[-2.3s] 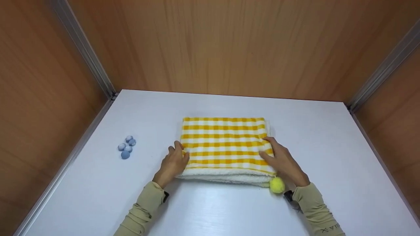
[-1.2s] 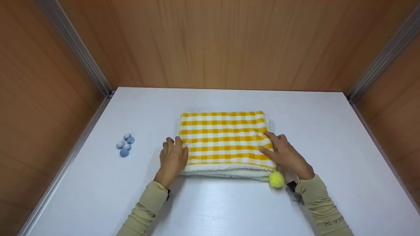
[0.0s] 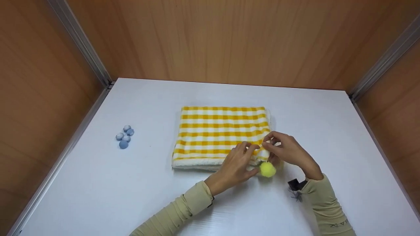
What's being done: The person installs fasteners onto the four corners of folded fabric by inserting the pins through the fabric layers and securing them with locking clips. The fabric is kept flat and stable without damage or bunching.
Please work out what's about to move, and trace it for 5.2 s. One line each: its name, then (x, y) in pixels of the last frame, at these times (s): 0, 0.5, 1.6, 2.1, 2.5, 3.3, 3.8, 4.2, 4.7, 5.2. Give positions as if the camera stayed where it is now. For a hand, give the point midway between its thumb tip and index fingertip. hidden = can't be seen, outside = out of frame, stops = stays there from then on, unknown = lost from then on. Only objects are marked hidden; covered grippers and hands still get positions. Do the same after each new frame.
blue-headed fastener pin: hidden hidden hidden hidden (279, 153) (261, 144) hidden hidden hidden hidden
left hand: (257, 158) (253, 150) (245, 143) (244, 141) (244, 141) (244, 142) (245, 143) (247, 145) (248, 145) (228, 131)
right hand: (260, 145) (257, 141) (285, 183) (282, 185) (269, 157) (252, 147) (247, 144) (247, 147) stops

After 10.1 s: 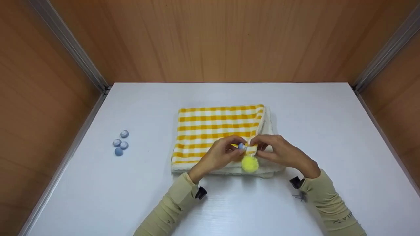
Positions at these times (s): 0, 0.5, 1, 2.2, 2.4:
blue-headed fastener pin: hidden hidden hidden (250, 126) (244, 120)
left hand: (242, 147) (243, 148) (247, 149) (234, 133) (229, 129)

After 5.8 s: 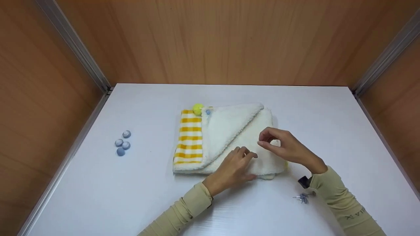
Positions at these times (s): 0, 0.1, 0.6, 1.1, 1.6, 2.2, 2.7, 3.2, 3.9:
blue-headed fastener pin: hidden hidden hidden hidden (298, 192) (289, 177) (282, 165) (276, 158) (268, 148)

